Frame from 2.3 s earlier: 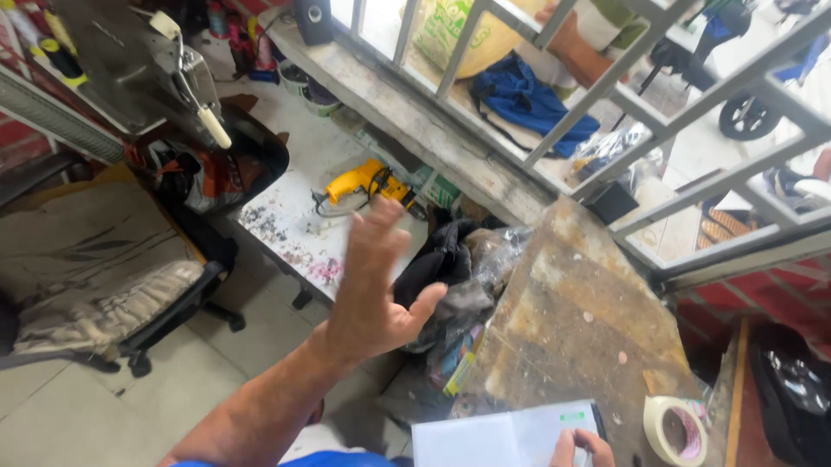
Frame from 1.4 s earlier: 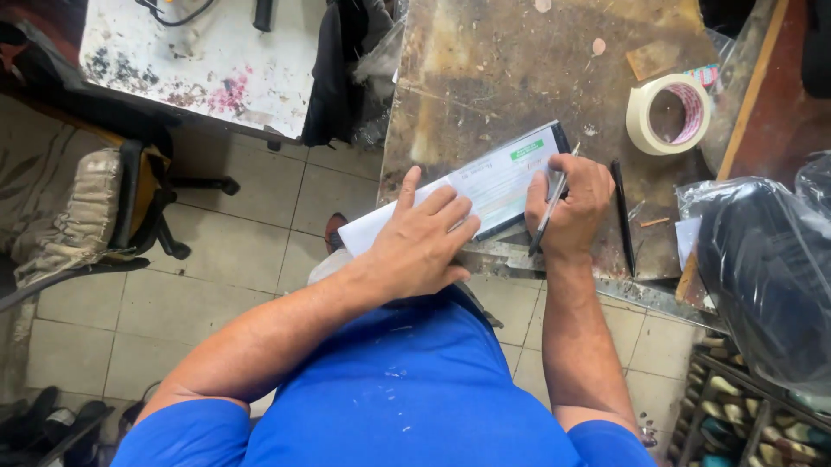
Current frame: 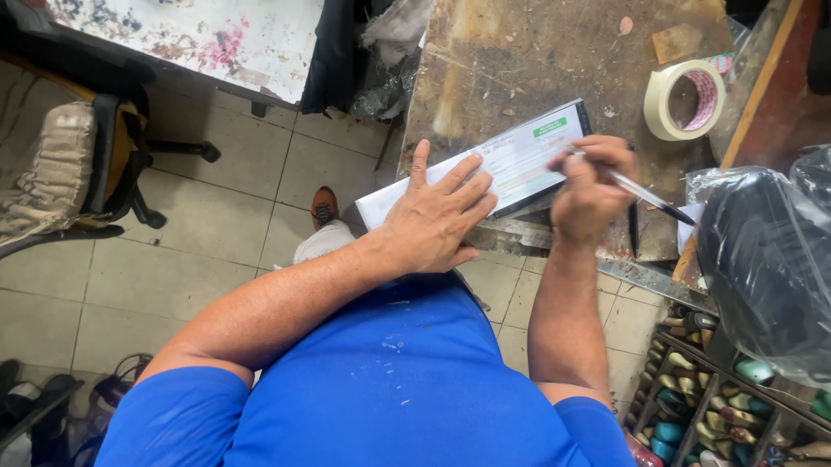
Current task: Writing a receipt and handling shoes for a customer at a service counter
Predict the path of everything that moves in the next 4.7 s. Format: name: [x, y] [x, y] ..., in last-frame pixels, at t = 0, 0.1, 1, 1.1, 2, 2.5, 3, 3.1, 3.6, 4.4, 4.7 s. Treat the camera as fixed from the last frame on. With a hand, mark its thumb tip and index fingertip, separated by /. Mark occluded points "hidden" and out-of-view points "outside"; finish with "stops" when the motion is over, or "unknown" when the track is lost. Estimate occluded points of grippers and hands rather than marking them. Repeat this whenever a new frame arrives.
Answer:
ballpoint pen with black cap: [632, 187] [669, 183] [573, 188] [570, 185] [568, 185] [563, 191] outside [222, 39] [561, 189] stops
left hand: [473, 257]/[487, 201] [471, 256]/[487, 200] [473, 258]/[491, 199] [473, 258]/[493, 199] [477, 217]/[487, 207] [484, 214]/[485, 210] [482, 266]/[496, 204] stops
right hand: [575, 153]/[587, 159] [625, 147]/[639, 148] [517, 168]/[521, 165] [518, 168]/[520, 164] [525, 174]/[520, 175] stops

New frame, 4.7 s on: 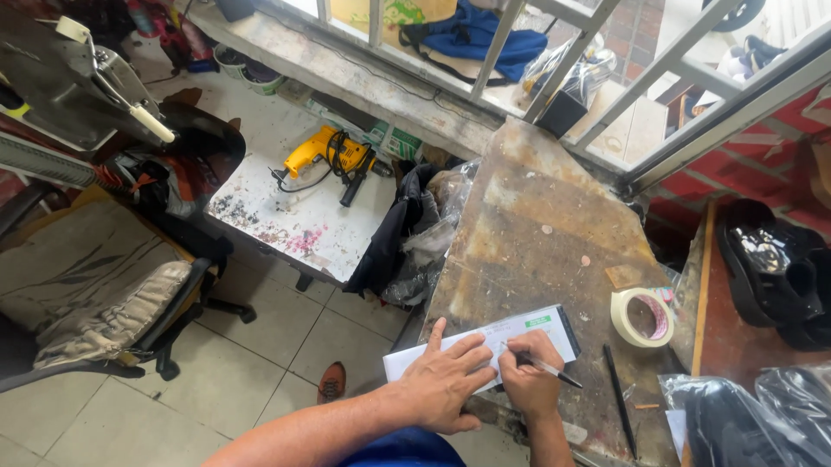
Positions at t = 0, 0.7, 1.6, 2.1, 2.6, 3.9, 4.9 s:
ballpoint pen with black cap: [545, 367] [576, 347] hidden hidden outside [640, 421] [556, 371]
white receipt book: [482, 353] [479, 351] [476, 346] [483, 353] [513, 352] [485, 351] [475, 356]
left hand: [477, 430]/[491, 373] [471, 431]/[489, 378] [470, 424]/[486, 371] [476, 427]/[495, 370] [486, 426]/[492, 374] [471, 433]/[488, 376] [457, 427]/[487, 374]
right hand: [515, 350]/[512, 353] [584, 355]/[591, 355] [505, 349]/[507, 352] [526, 340]/[528, 342] outside [622, 404]/[613, 385] [517, 354]/[517, 354]

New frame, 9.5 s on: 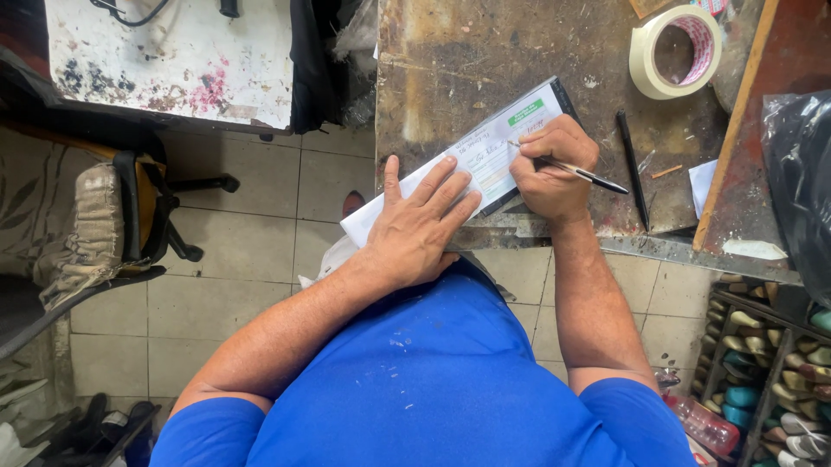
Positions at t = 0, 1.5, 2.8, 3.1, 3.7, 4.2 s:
ballpoint pen with black cap: [567, 167] [569, 165] [548, 190] [547, 188] [573, 176] [556, 181]
right hand: [523, 149]/[523, 154] [524, 146]/[526, 151] [497, 169]/[502, 175] [497, 168]/[500, 174] [517, 155]/[527, 164] [504, 161]/[510, 168]

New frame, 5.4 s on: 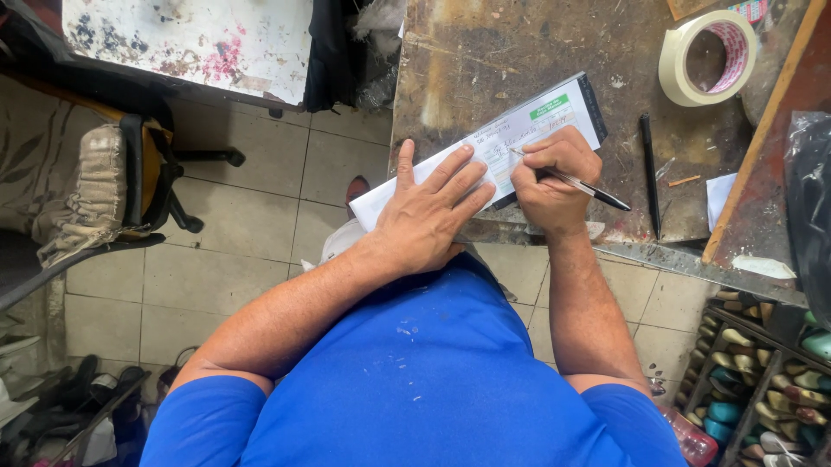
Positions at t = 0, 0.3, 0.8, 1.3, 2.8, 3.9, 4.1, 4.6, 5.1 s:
ballpoint pen with black cap: [570, 180] [575, 178] [576, 178] [582, 175] [602, 169] [592, 170] stops
right hand: [525, 155]/[529, 162] [528, 156]/[533, 162] [531, 153]/[535, 161] [531, 151]/[539, 160] [545, 144]/[559, 153] [543, 147]/[550, 155] [547, 145]/[553, 154] stops

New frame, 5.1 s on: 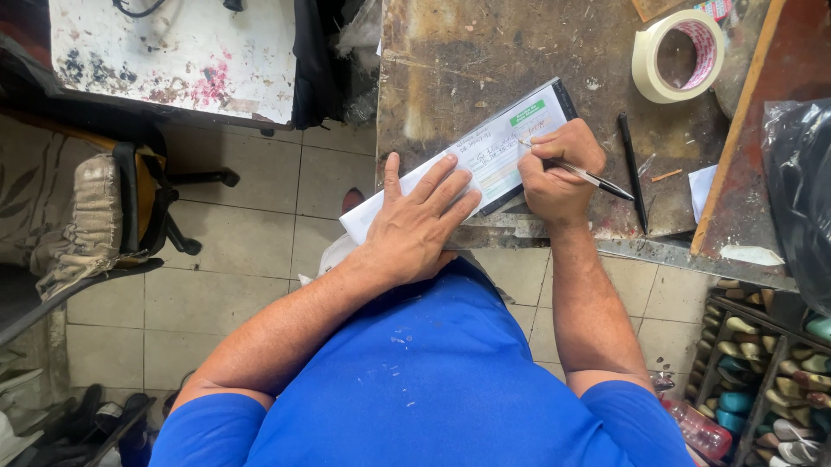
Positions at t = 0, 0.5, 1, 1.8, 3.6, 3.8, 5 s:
ballpoint pen with black cap: [576, 171] [622, 158] [552, 195] [553, 190] [557, 207] [579, 182] [579, 186]
left hand: [446, 256]/[475, 198] [447, 255]/[476, 196] [445, 256]/[478, 198] [449, 257]/[478, 197] outside outside outside
right hand: [533, 149]/[537, 157] [569, 139]/[591, 146] [499, 177]/[508, 185] [498, 173]/[507, 181] [549, 212]/[550, 206] [523, 174]/[530, 175] [521, 174]/[528, 172]

